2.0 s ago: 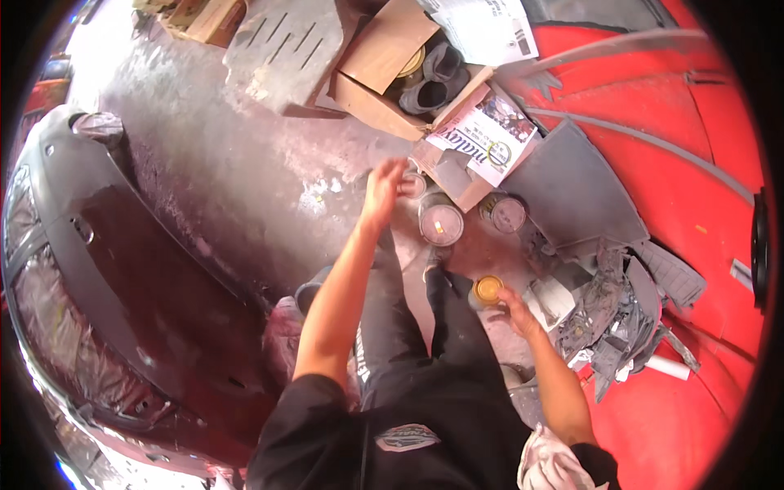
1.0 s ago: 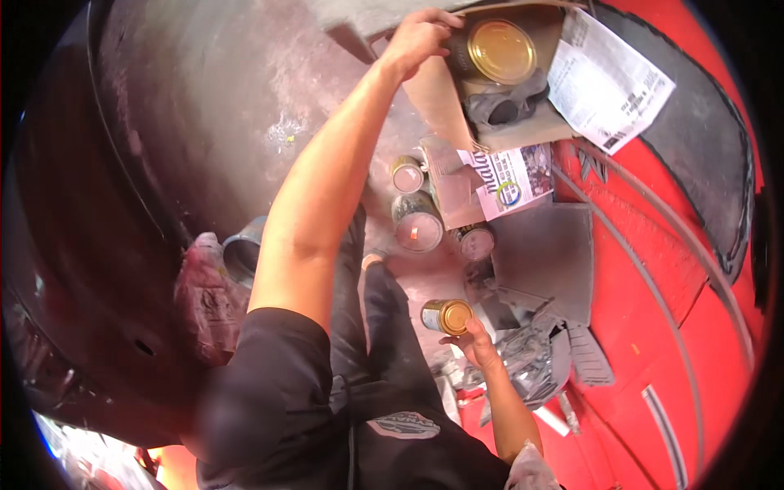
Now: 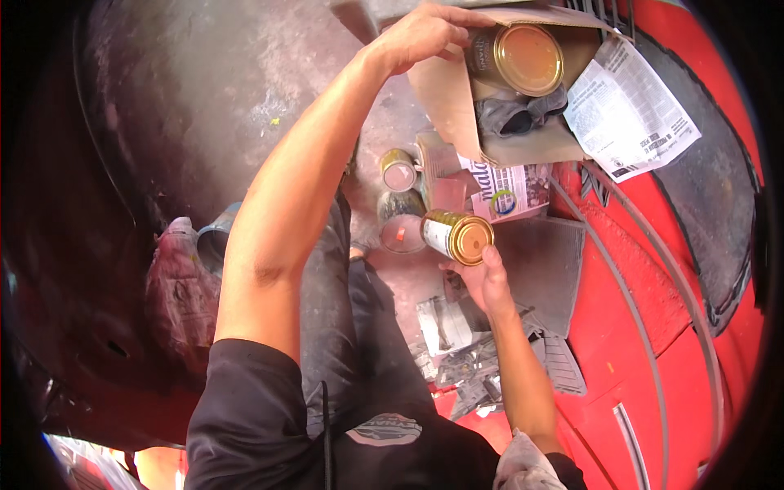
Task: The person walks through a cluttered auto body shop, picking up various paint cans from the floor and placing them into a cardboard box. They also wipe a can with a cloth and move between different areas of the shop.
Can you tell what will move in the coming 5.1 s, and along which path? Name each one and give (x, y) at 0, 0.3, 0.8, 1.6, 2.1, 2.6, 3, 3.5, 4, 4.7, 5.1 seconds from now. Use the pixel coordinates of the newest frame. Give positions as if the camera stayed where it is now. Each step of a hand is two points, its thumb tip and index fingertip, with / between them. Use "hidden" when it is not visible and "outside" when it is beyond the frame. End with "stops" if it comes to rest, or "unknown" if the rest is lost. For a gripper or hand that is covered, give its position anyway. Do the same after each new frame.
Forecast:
small yellow paint can with gold lid: (457, 235) (470, 168) outside outside stops
cardboard box with flaps: (502, 96) (530, 79) (530, 79) (530, 79) (535, 106) (520, 98) (513, 102) (519, 95) stops
large urethane paint can with gold lid: (518, 59) (518, 59) (518, 59) (518, 59) (518, 59) (517, 56) (517, 62) (515, 58) (535, 60) (529, 56) (530, 55)
pair of gray shoes: (519, 114) (519, 114) (519, 114) (524, 116) (559, 114) (523, 120) stops
left hand: (473, 32)/(491, 25) (441, 35)/(457, 6) outside (482, 128)/(483, 110) (492, 79)/(508, 43) (511, 38)/(487, 16) (527, 38)/(501, 35) (540, 27)/(499, 25) (533, 18)/(515, 21) (497, 20)/(489, 23) (493, 22)/(487, 26)
right hand: (491, 248)/(461, 225) (500, 181)/(474, 153) outside (522, 145)/(521, 111) (590, 145)/(593, 110) (524, 86)/(554, 77) (520, 79)/(515, 86) (533, 76)/(518, 85) (592, 73)/(574, 84) (588, 70)/(569, 83) (586, 71)/(566, 82)

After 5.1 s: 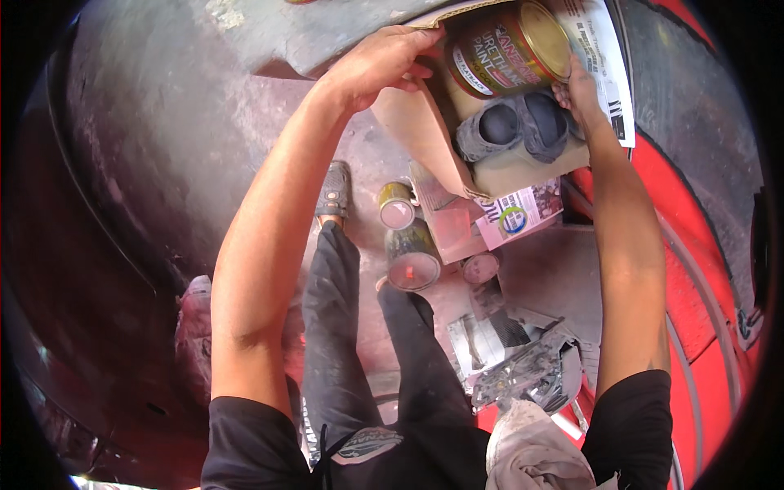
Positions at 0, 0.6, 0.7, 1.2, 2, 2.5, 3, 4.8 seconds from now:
small yellow paint can with gold lid: outside outside outside outside outside outside outside (294, 97)
cardboard box with flaps: (488, 108) (487, 107) (487, 107) (484, 109) (482, 113) (482, 114) (495, 64) (495, 64)
large urethane paint can with gold lid: (508, 49) (508, 51) (507, 52) (507, 56) (504, 62) (505, 65) (529, 88) hidden
left hand: (436, 31)/(437, 36) (431, 38)/(434, 41) (432, 38)/(435, 41) (424, 41)/(420, 45) (425, 64)/(422, 45) (426, 66)/(426, 49) (434, 113)/(429, 92) (176, 295)/(191, 285)
right hand: (574, 54)/(554, 73) (571, 55)/(550, 72) (571, 55)/(550, 72) (572, 52)/(553, 72) (574, 55)/(552, 74) (575, 55)/(555, 73) (547, 64)/(536, 80) (297, 122)/(290, 66)

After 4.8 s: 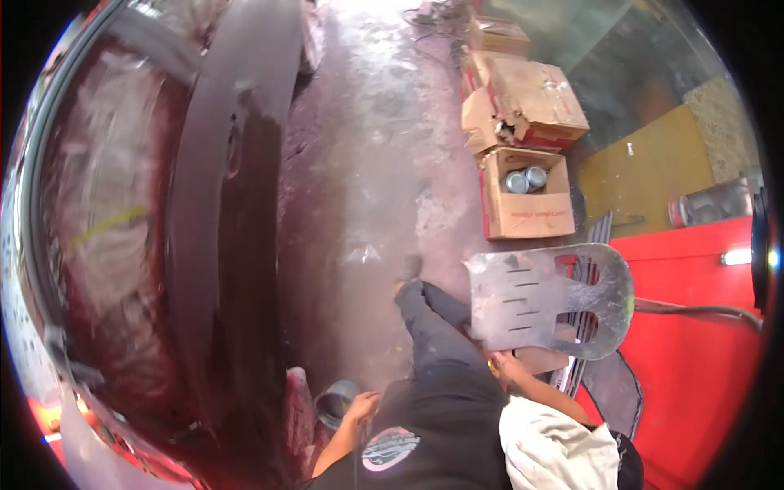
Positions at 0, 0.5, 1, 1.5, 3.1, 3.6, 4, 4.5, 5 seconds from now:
small yellow paint can with gold lid: (492, 365) (456, 132) (456, 121) (427, 10) outside outside outside outside outside
left hand: (379, 393)/(380, 392) (346, 254)/(349, 258) (314, 87)/(313, 91) (341, 35)/(340, 42) outside outside outside outside outside
right hand: (491, 373)/(493, 354) (463, 140)/(466, 119) (456, 117)/(466, 116) (430, 5)/(434, 7) outside outside outside outside outside

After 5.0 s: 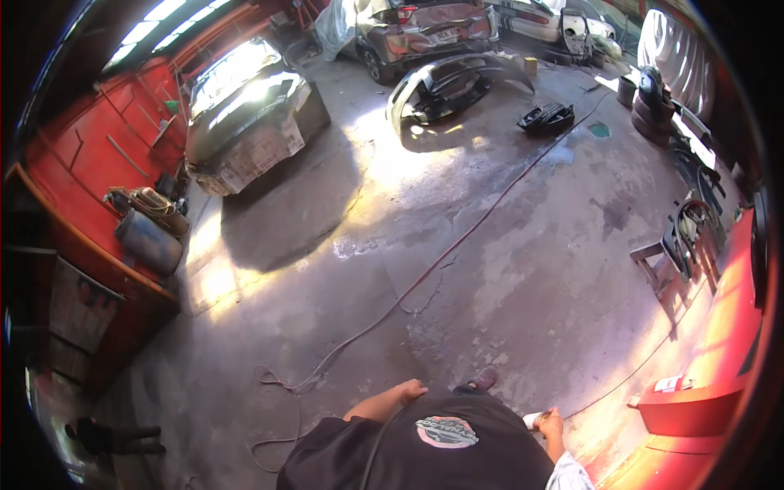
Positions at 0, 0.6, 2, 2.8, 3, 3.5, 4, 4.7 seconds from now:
small yellow paint can with gold lid: (535, 421) (606, 322) (504, 148) (396, 84) (395, 78) (393, 68) (370, 52) (358, 48)
left hand: (447, 384)/(445, 384) (503, 286)/(503, 290) (412, 177)/(413, 180) (364, 127)/(366, 130) (351, 102)/(352, 105) (349, 82)/(349, 85) (342, 79)/(344, 81) (333, 67)/(334, 70)
right hand: (551, 427)/(566, 416) (602, 329)/(615, 315) (501, 149)/(504, 145) (397, 84)/(397, 81) (395, 79)/(398, 76) (392, 66)/(396, 66) (370, 52)/(372, 50) (358, 48)/(359, 47)

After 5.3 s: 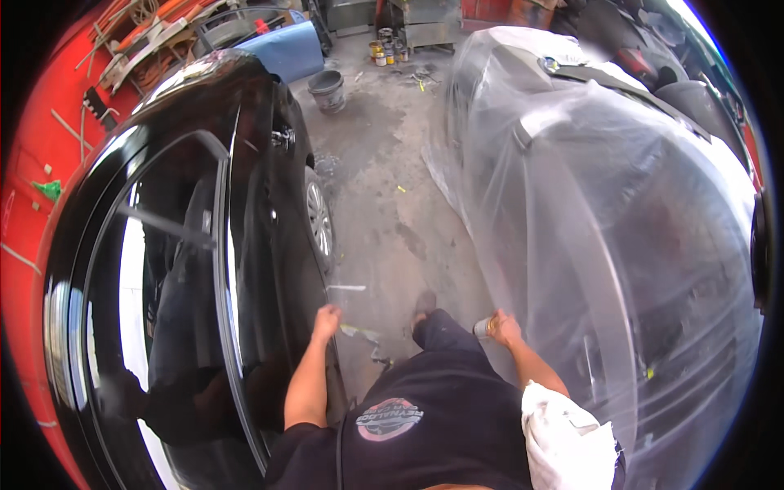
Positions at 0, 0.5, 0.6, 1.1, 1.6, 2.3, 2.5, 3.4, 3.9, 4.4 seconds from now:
small yellow paint can with gold lid: (486, 328) (454, 191) (440, 160) (439, 116) (418, 75) (396, 37) (388, 40) (375, 56) stops
left hand: (339, 310)/(340, 309) (351, 255)/(354, 259) (349, 247)/(353, 252) (330, 94)/(329, 98) (345, 95)/(345, 99) (353, 47)/(349, 50) (369, 45)/(360, 48) (369, 58)/(371, 48) (358, 51)/(368, 45) (357, 54)/(367, 46)
right hand: (486, 335)/(496, 315) (456, 192)/(462, 179) (443, 163)/(447, 150) (437, 117)/(444, 111) (429, 69)/(434, 68) (394, 37)/(402, 35) (386, 40)/(393, 39) (372, 54)/(378, 56) stops

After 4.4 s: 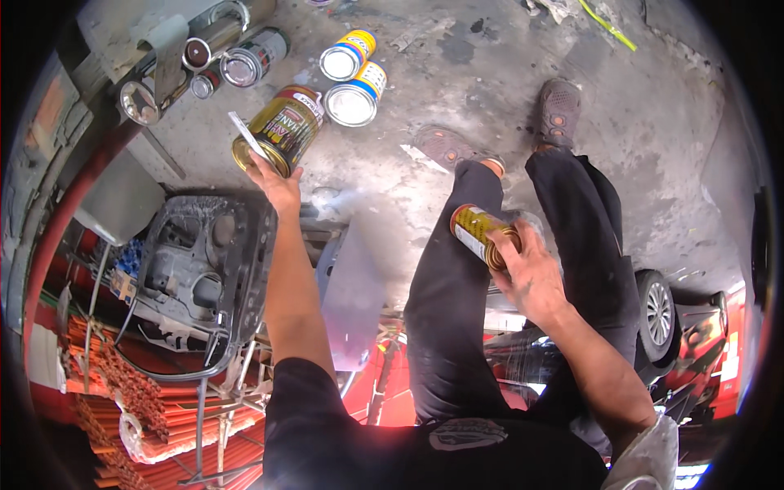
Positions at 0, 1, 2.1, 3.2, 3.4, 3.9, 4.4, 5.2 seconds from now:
small yellow paint can with gold lid: (484, 235) (577, 287) (626, 385) (641, 372) (630, 362) (654, 362) (678, 353) (697, 336)
white cloth rag: (647, 458) (647, 458) hidden hidden hidden hidden hidden (703, 437)
left hand: (299, 170)/(250, 151) (407, 254)/(397, 243) unknown
right hand: (504, 273)/(493, 234) (572, 328)/(587, 307) (617, 391)/(646, 392) (631, 376)/(644, 372) (623, 366)/(633, 362) (650, 365)/(647, 365) (675, 356)/(674, 355) (697, 338)/(694, 337)

